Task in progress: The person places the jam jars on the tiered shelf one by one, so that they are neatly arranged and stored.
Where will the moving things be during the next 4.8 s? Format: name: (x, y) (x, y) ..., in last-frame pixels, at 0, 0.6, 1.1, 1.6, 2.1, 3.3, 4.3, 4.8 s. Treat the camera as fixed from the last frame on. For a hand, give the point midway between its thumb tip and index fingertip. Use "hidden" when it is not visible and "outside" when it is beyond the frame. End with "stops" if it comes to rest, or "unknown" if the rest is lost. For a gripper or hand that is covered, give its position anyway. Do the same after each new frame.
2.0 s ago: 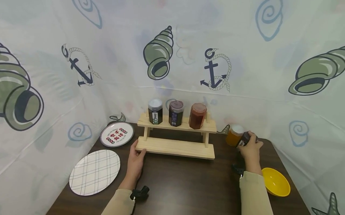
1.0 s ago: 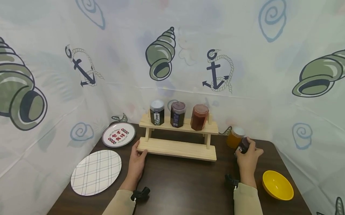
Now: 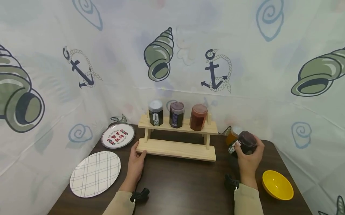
dark purple jam jar: (243, 145) (223, 138) (203, 140) (197, 143) (188, 145) (174, 141) stops
right hand: (240, 139) (218, 135) (198, 140) (194, 143) (185, 144) (173, 143) (178, 141) (197, 132)

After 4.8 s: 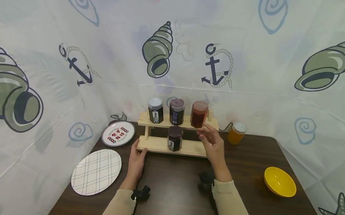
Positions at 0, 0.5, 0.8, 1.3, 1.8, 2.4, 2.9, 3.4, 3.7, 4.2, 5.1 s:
orange jam jar with white lid: (236, 134) (236, 134) (236, 134) (236, 134) (236, 134) (236, 135) (238, 138) (239, 139) (240, 140) (240, 142) (227, 138)
right hand: (198, 129) (238, 124) (248, 130) (242, 135) (240, 133) (234, 133) (236, 134) (237, 135) (239, 135) (239, 137) (222, 131)

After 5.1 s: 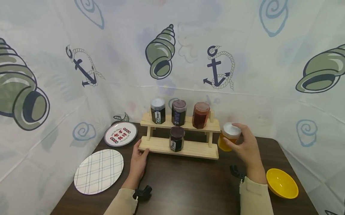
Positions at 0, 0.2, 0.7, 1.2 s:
orange jam jar with white lid: (229, 137) (223, 141) (210, 144) (203, 144)
right hand: (224, 132) (218, 135) (207, 140) (199, 141)

